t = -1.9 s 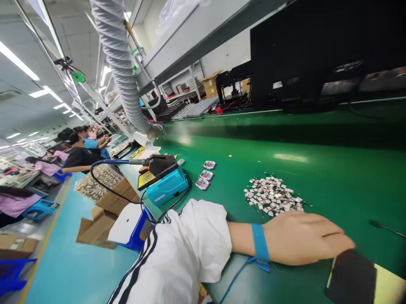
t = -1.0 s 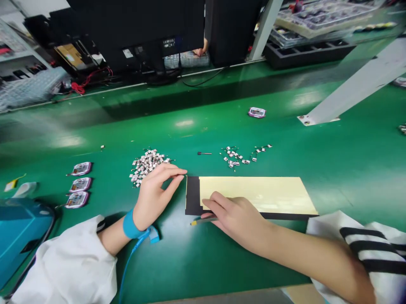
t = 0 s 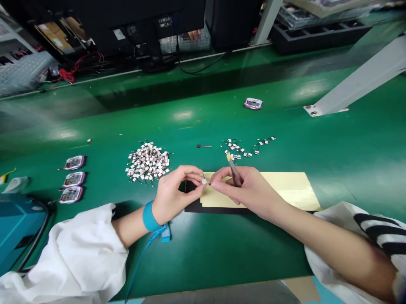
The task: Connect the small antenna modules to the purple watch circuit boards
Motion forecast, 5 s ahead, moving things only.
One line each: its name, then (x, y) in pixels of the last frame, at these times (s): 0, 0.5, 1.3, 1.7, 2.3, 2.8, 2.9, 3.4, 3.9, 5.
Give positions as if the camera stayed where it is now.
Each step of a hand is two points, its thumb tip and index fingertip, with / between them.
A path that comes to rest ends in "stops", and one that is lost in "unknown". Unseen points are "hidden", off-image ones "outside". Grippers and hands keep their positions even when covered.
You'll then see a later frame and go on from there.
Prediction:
metal tweezers with yellow end: (233, 170) (226, 174) (229, 171) (251, 146) (211, 198) (211, 208) (203, 219) (199, 222) (220, 192) (235, 167)
small silver antenna module: (204, 182) (205, 187) (207, 191) hidden hidden hidden hidden hidden hidden hidden
small silver antenna module: hidden hidden hidden hidden hidden hidden hidden (192, 163) (201, 172) (208, 185)
left hand: (204, 187)/(203, 174) (208, 192)/(206, 183) (209, 195)/(207, 191) (168, 148)/(169, 146) (171, 146)/(169, 150) (180, 149)/(176, 153) (180, 148)/(178, 153) (193, 163)/(191, 162) (202, 175)/(203, 169) (208, 192)/(209, 177)
right hand: (211, 184)/(214, 188) (208, 190)/(212, 193) (208, 193)/(218, 193) (241, 162)/(246, 157) (214, 199)/(209, 192) (212, 209)/(210, 201) (211, 214)/(207, 206) (210, 209)/(205, 207) (211, 199)/(211, 202) (212, 190)/(223, 189)

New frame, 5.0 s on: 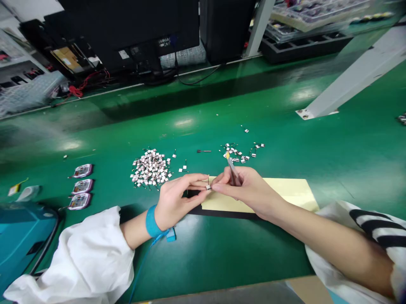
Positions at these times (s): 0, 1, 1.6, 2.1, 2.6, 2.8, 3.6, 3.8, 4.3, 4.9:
metal tweezers with yellow end: (232, 169) (200, 214) (197, 234) (199, 228) (195, 226) (194, 232) (219, 185) (225, 174) (222, 174) (221, 176)
small silver antenna module: (208, 187) hidden hidden (207, 185) (207, 185) (207, 185) (207, 185) (207, 185) (204, 184) (200, 189)
left hand: (209, 193)/(209, 179) (192, 168)/(201, 166) (206, 189)/(208, 186) unknown
right hand: (212, 190)/(222, 189) (204, 208)/(199, 200) (205, 221)/(201, 217) (205, 218)/(200, 218) (204, 218)/(199, 214) (203, 218)/(197, 212) (209, 200)/(212, 202) (208, 190)/(216, 194) (204, 187)/(209, 192) (201, 192)/(205, 194)

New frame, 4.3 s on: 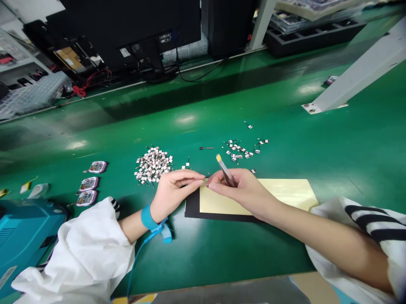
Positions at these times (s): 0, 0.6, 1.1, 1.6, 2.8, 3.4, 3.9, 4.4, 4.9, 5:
metal tweezers with yellow end: (225, 171) (224, 173) (222, 172) (220, 175) (250, 133) (257, 133) (214, 200) (198, 195) (222, 166) (222, 166)
yellow backing sheet with black foam pads: (249, 198) (249, 198) (249, 198) (249, 198) (249, 199) (252, 194) (247, 189) stops
left hand: (204, 184)/(207, 180) (202, 189)/(205, 179) (204, 191)/(207, 181) (210, 192)/(212, 183) (199, 192)/(206, 193) (201, 192)/(205, 196) (199, 186)/(203, 183) (199, 182)/(198, 176) (195, 182)/(193, 170) (197, 184)/(195, 172)
right hand: (207, 184)/(212, 189) (204, 189)/(209, 191) (205, 190)/(209, 192) (212, 191)/(217, 190) (264, 139)/(241, 131) (262, 143)/(247, 141) (219, 189)/(212, 186) (211, 187)/(205, 187) (201, 179)/(206, 181) (201, 180)/(204, 182)

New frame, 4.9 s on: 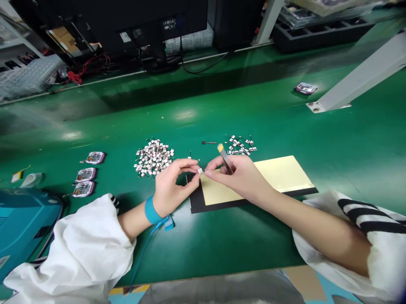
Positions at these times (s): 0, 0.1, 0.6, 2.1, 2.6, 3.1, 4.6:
metal tweezers with yellow end: (225, 160) (226, 159) (224, 160) (231, 147) (197, 188) (199, 175) (210, 162)
left hand: (198, 176)/(196, 163) (199, 177)/(198, 165) (200, 177)/(197, 167) (190, 162)/(194, 159) (191, 161)/(194, 159) (190, 158)/(196, 154) (195, 175)/(199, 169)
right hand: (204, 173)/(208, 175) (204, 173)/(207, 176) (202, 173)/(205, 176) (219, 158)/(223, 155) (210, 187)/(200, 175) (200, 182)/(203, 178) (196, 173)/(198, 178)

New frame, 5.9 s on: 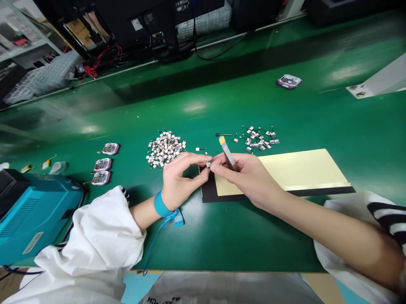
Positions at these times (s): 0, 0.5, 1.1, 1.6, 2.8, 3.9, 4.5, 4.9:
metal tweezers with yellow end: (227, 153) (230, 154) (236, 149) (216, 174) (232, 156) (229, 163) (227, 166) (216, 182)
small silver antenna module: (197, 149) (197, 149) hidden hidden (212, 169) hidden hidden hidden
left hand: (207, 169)/(211, 161) (209, 171)/(214, 164) (205, 160)/(213, 151) (200, 154)/(205, 155) (212, 176)/(211, 160) (219, 185)/(220, 175) (188, 157)/(185, 155) (204, 156)/(207, 154)
right hand: (211, 167)/(212, 172) (210, 170)/(214, 173) (234, 160)/(238, 162) (215, 179)/(216, 170) (217, 171)/(217, 174) (217, 180)/(223, 177) (224, 172)/(224, 163) (227, 182)/(220, 174)

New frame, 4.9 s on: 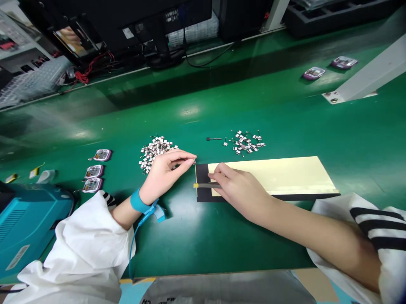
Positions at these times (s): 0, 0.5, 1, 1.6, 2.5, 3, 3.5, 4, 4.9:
metal tweezers with yellow end: (207, 185) (209, 181) (222, 167) (226, 162) (227, 163) (228, 163) (233, 160) (236, 148) (206, 194)
yellow backing sheet with black foam pads: (265, 179) (265, 179) (265, 179) (265, 179) (265, 179) (265, 179) (265, 179) (265, 179) (259, 170)
small silver antenna module: hidden (196, 159) (195, 160) (207, 175) (204, 173) (204, 174) (207, 175) hidden hidden
left hand: (194, 161)/(197, 159) (195, 161)/(195, 156) (196, 165)/(194, 160) (210, 181)/(207, 174) (206, 177)/(205, 170) (206, 178)/(205, 173) (208, 180)/(207, 174) (198, 173)/(203, 164) (197, 169)/(203, 169)
right hand: (218, 185)/(211, 177) (213, 184)/(212, 181) (210, 177)/(212, 179) (208, 176)/(211, 178) (206, 174)/(210, 178) (206, 175)/(209, 177) (210, 176)/(223, 180) (230, 155)/(229, 149) (219, 191)/(211, 184)

